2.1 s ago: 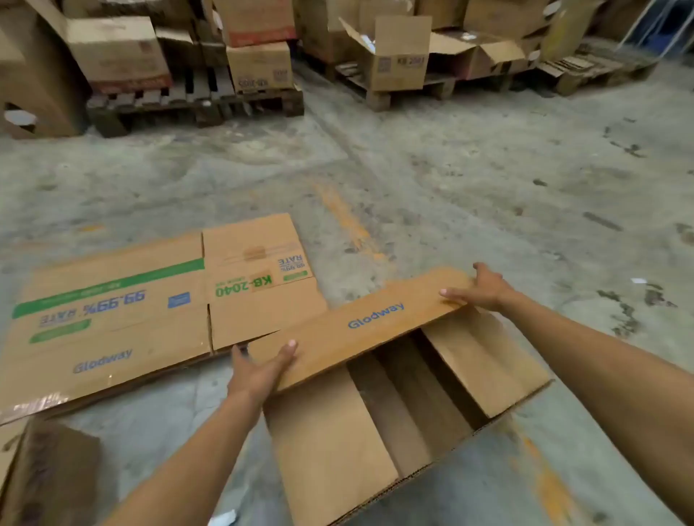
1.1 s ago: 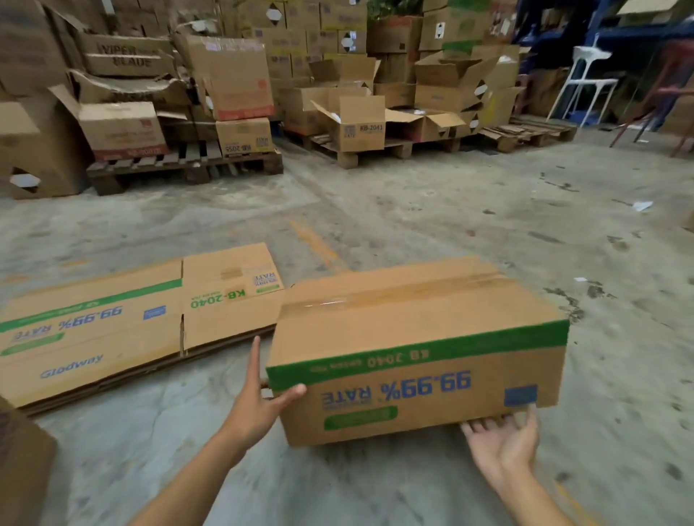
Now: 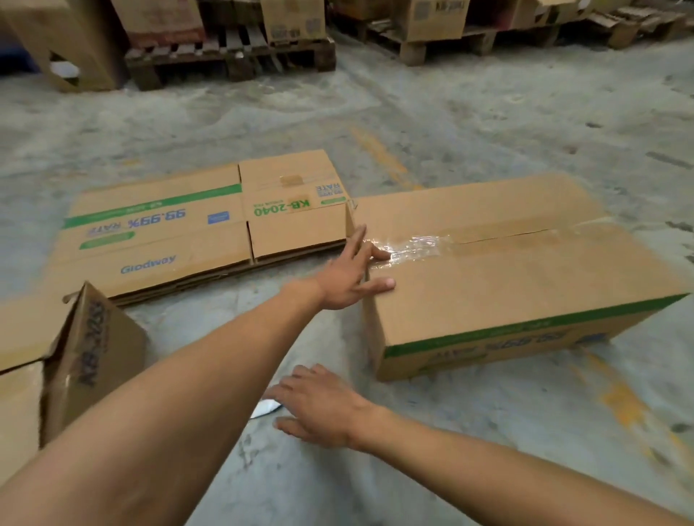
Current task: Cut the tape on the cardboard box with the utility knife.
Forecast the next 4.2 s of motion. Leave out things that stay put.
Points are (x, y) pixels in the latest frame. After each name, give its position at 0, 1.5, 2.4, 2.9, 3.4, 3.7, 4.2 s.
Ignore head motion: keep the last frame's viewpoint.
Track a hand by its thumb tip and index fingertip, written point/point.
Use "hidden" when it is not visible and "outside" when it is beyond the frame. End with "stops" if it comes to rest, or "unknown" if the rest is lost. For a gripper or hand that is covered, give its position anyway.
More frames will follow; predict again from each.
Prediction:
cardboard box with green stripe: (515, 277) (527, 274) (568, 305) (567, 307) (567, 307) (562, 304) (556, 302)
white-handled utility knife: (264, 409) (562, 282) (559, 399) (569, 390) (605, 392) (668, 405) outside
left hand: (394, 286)/(386, 261) (436, 253)/(412, 236) (514, 338)/(483, 286) (514, 334)/(478, 285) (513, 337)/(480, 288) (510, 335)/(477, 291) (518, 309)/(500, 278)
right hand: (277, 416)/(269, 389) (564, 295)/(572, 287) (567, 410)/(561, 403) (585, 403)/(580, 405) (603, 390)/(613, 397) (670, 407)/(681, 410) (693, 404)/outside

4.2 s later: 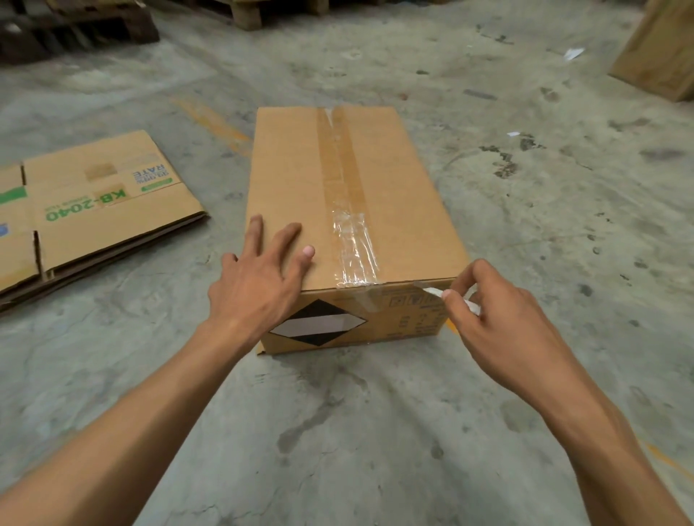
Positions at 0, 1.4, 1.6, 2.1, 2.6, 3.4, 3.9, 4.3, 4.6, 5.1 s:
cardboard box with green stripe: (349, 230) (355, 232) (352, 230) (351, 229) (353, 231) (358, 235) (376, 246) (383, 243) (401, 230) (406, 237)
white-handled utility knife: (453, 298) (371, 195) (365, 196) (384, 234) (418, 296) (415, 285) (488, 233) (431, 234) (475, 197) (468, 195)
left hand: (309, 246)/(298, 220) (348, 240)/(335, 210) (347, 239)/(335, 209) (346, 241)/(332, 211) (344, 242)/(334, 215) (331, 224)/(327, 206) (396, 244)/(396, 227) (306, 189)/(294, 178) (314, 210)/(304, 197) (359, 248)/(345, 239)
right hand: (446, 288)/(454, 296) (385, 198)/(384, 203) (376, 199)/(377, 201) (393, 239)/(396, 246) (426, 306)/(423, 302) (415, 292)/(406, 302) (499, 241)/(496, 239) (441, 238)/(437, 228) (481, 200)/(471, 210) (473, 195)/(468, 199)

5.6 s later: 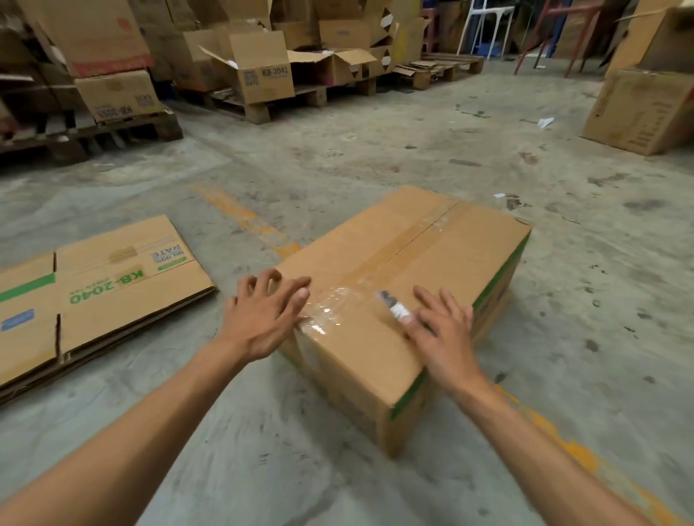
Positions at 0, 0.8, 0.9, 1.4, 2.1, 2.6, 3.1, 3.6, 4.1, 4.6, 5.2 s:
cardboard box with green stripe: (396, 304) (363, 295) stops
white-handled utility knife: (400, 311) (423, 292) (427, 323) (412, 374) (406, 374) (415, 352) (433, 351) (459, 356) stops
left hand: (301, 289)/(305, 276) (359, 342)/(338, 307) (359, 341)/(338, 308) (356, 343)/(337, 313) (354, 342)/(336, 312) (350, 338)/(337, 312) (354, 331)/(339, 318) stops
right hand: (403, 316)/(399, 329) (432, 293)/(426, 285) (433, 329)/(422, 312) (423, 385)/(411, 357) (419, 383)/(405, 366) (414, 353)/(414, 335) (435, 355)/(432, 346) (469, 359)/(445, 365) stops

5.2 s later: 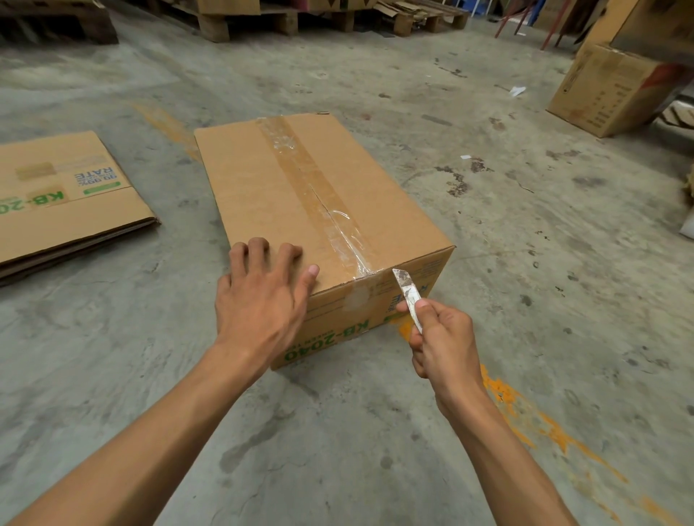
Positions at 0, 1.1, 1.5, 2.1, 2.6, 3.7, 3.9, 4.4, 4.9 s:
cardboard box with green stripe: (320, 233) (318, 233) (319, 232) (311, 232) (306, 231) (321, 229) stops
white-handled utility knife: (411, 296) (374, 286) (379, 272) (311, 176) (299, 175) (362, 269) (364, 266) (368, 320) (296, 439)
left hand: (310, 263)/(291, 253) (309, 261)/(292, 252) (297, 240)/(292, 226) (295, 212)/(290, 196) (291, 209)/(287, 196) (288, 209)/(288, 195) (305, 213)/(291, 200) (307, 214)/(294, 196) (311, 219)/(303, 203)
right hand: (422, 299)/(396, 308) (380, 284)/(365, 290) (391, 276)/(375, 291) (321, 180)/(325, 185) (308, 182)/(313, 172) (380, 280)/(384, 288) (381, 277)/(381, 286) (375, 334)/(386, 353) (310, 364)/(315, 344)

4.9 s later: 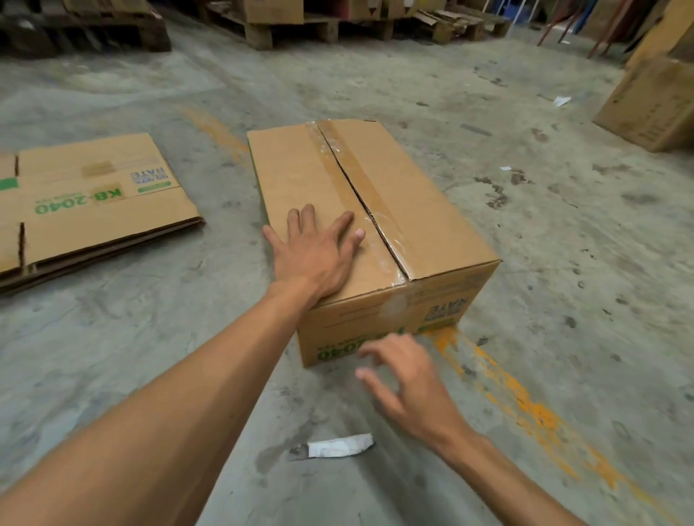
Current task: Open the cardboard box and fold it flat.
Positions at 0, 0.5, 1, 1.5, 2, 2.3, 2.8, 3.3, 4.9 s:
cardboard box with green stripe: (367, 233) (368, 235) (381, 229) (417, 139) (422, 200) (410, 196) (399, 196) (398, 195) (369, 196)
left hand: (358, 227)/(349, 210) (352, 227)/(344, 200) (428, 191)/(399, 188) (432, 84)/(412, 108) (239, 221)/(286, 249) (249, 168)/(316, 183) (257, 138)/(274, 180) (233, 135)/(236, 174) (193, 125)/(205, 163)
right hand: (352, 372)/(356, 352) (462, 214)/(462, 200) (526, 179)/(499, 198) (616, 56)/(651, 17) (337, 160)/(339, 179) (485, 165)/(480, 163) (567, 158)/(524, 159) (615, 188)/(605, 231) unknown

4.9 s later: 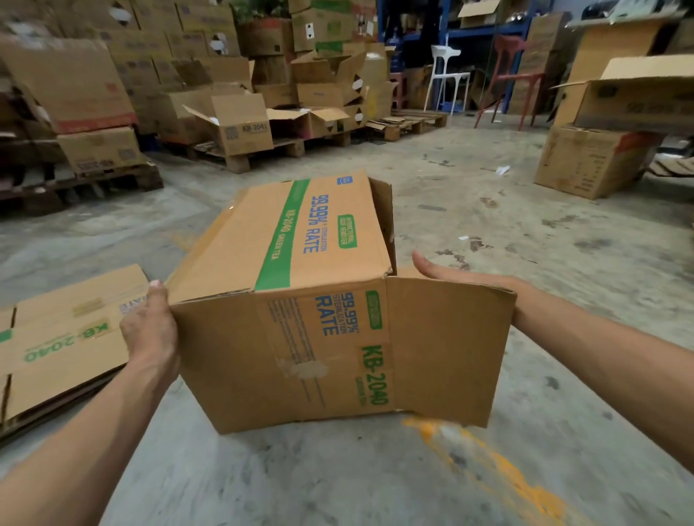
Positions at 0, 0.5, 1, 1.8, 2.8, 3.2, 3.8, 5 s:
cardboard box with green stripe: (320, 304) (320, 298) (353, 303) (314, 287) (331, 289) (326, 285) (331, 305) (302, 348)
left hand: (157, 278)/(168, 307) (155, 277)/(164, 307) (247, 280)/(291, 299) (320, 259)/(320, 277) (278, 264)/(290, 274) (259, 273)/(284, 282) (144, 295)/(176, 301) (206, 335)/(182, 321)

